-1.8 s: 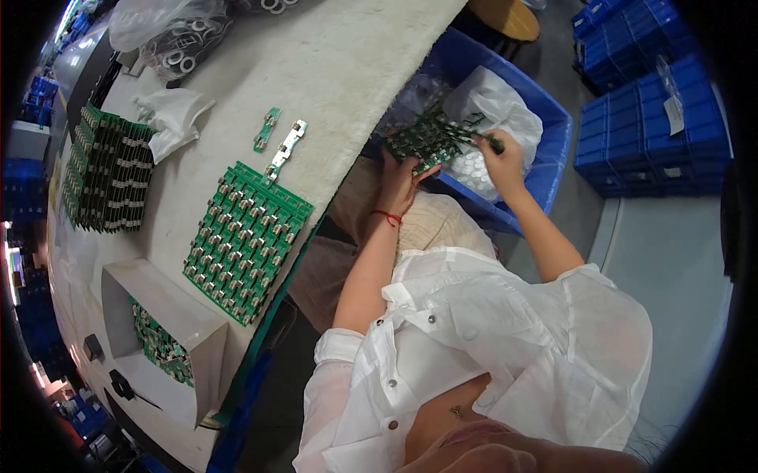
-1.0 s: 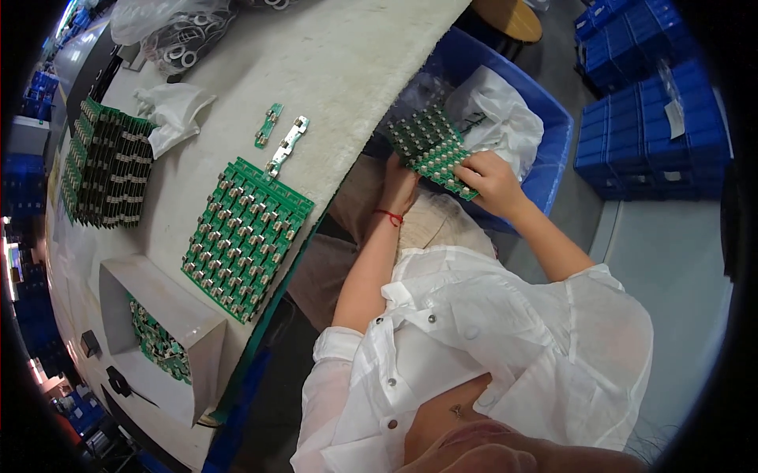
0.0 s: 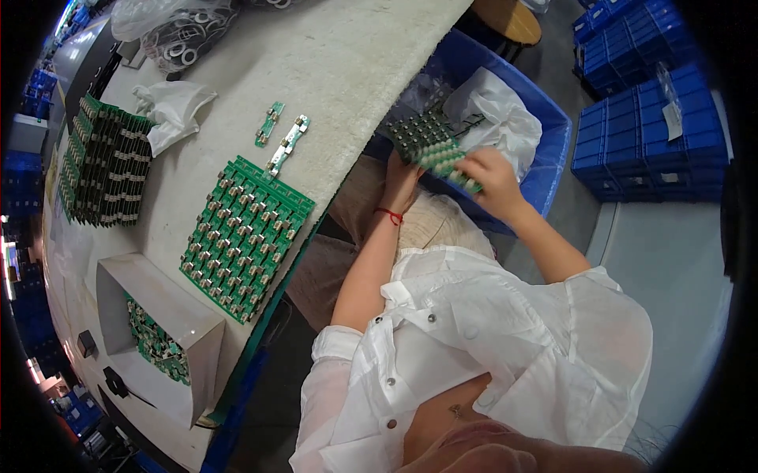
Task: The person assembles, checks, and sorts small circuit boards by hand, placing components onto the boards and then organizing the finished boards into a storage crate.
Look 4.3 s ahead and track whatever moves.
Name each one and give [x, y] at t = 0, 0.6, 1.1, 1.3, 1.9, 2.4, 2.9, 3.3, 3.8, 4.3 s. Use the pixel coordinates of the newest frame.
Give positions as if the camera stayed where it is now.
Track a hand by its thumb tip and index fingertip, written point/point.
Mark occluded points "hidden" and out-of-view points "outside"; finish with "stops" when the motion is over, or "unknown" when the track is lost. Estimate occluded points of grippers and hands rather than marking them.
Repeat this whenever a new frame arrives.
green circuit board panel: [448, 164] [473, 128] [457, 158] [459, 155] [466, 154] [503, 118] [446, 174] [446, 161] [441, 168] [441, 165]
left hand: [423, 151]/[420, 137] [422, 152]/[423, 139] [415, 150]/[416, 137] [415, 152]/[417, 139] [415, 149]/[415, 136] [416, 151]/[415, 136] [394, 145]/[404, 139] [409, 154]/[414, 137] [417, 149]/[419, 141] [413, 149]/[420, 144]
right hand: [466, 175]/[467, 159] [485, 128]/[484, 133] [478, 179]/[466, 164] [475, 172]/[471, 156] [486, 167]/[483, 153] [510, 121]/[510, 122] [464, 193]/[457, 180] [462, 181]/[460, 164] [455, 188]/[453, 172] [450, 179]/[452, 166]

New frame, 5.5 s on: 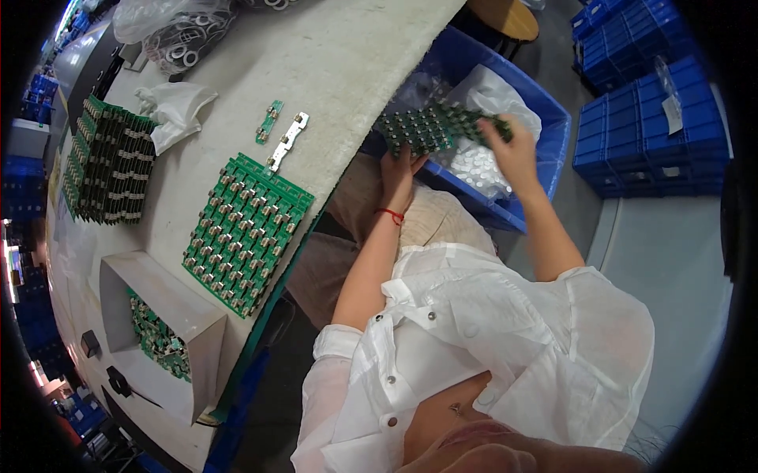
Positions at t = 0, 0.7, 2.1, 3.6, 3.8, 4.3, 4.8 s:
green circuit board panel: [470, 123] [381, 29] stops
green circuit board panel: [416, 131] [418, 130] [422, 131] [425, 125] [423, 127] [446, 124] [418, 130]
small green circuit board piece: hidden hidden hidden hidden [393, 190] [341, 155] [288, 122]
left hand: [409, 143]/[414, 137] [400, 143]/[405, 138] [416, 147]/[423, 149] [430, 156]/[433, 152] [429, 158]/[431, 148] [421, 148]/[425, 147] [394, 141]/[405, 136]
right hand: [479, 127]/[486, 126] [420, 55]/[394, 31] [418, 151]/[417, 148] [414, 170]/[419, 164] [397, 192]/[401, 185] [302, 119]/[291, 114] [451, 108]/[453, 98]

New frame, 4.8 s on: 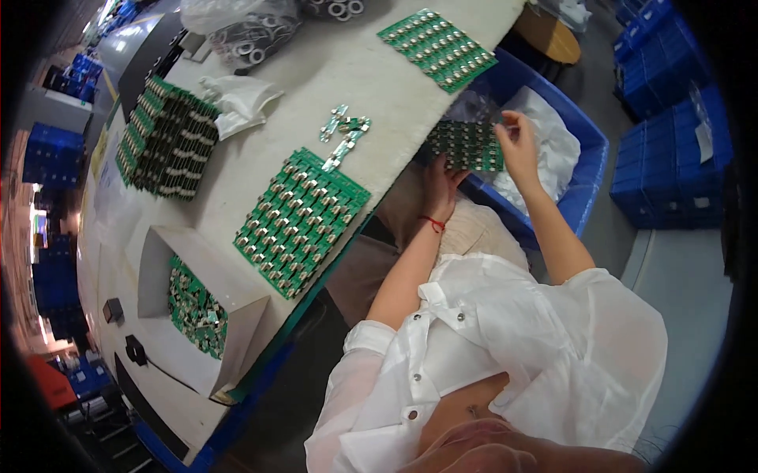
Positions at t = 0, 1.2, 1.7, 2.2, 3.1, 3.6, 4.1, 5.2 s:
green circuit board panel: [465, 145] [458, 145] [457, 145] [459, 146] [460, 148] [461, 146] [462, 145] [442, 150]
left hand: [442, 154]/[453, 150] [441, 155]/[455, 155] [443, 154]/[457, 152] [454, 159]/[462, 163] [446, 158]/[458, 161] [446, 157]/[454, 150] [445, 160]/[455, 158] [442, 157]/[452, 149]
right hand: [497, 126]/[500, 117] [469, 169]/[466, 163] [474, 162]/[472, 158] [469, 170]/[465, 164] [461, 174]/[460, 168] [511, 135]/[514, 132] [462, 179]/[465, 172] [450, 145]/[447, 133]

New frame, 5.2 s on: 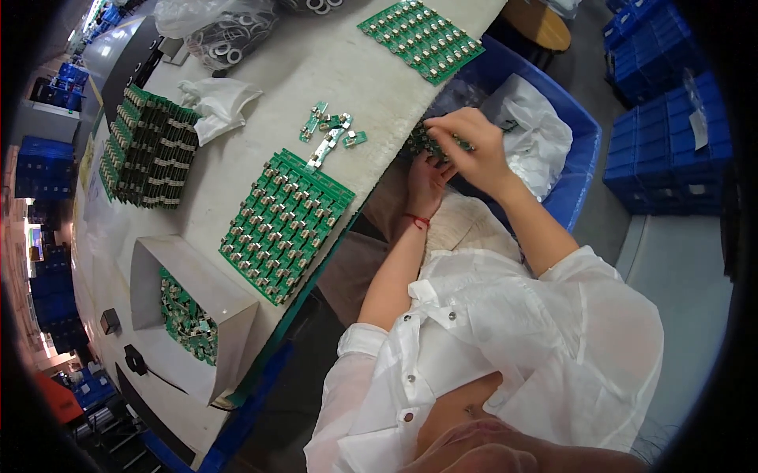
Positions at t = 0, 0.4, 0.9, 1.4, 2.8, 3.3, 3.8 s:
green circuit board panel: [431, 142] [446, 137] [442, 135] [438, 135] [440, 137] [443, 137] [524, 116]
left hand: [431, 149]/[442, 140] [426, 144]/[444, 138] [441, 151]/[447, 151] [445, 150]/[451, 149] [446, 153]/[446, 145] [448, 152]/[445, 141] [474, 162]/[473, 147]
right hand: [438, 137]/[435, 125] [473, 147]/[478, 130] [458, 171]/[458, 160] [462, 160]/[460, 156] [466, 158]/[465, 154] [486, 136]/[487, 133] [560, 97]/[550, 91]

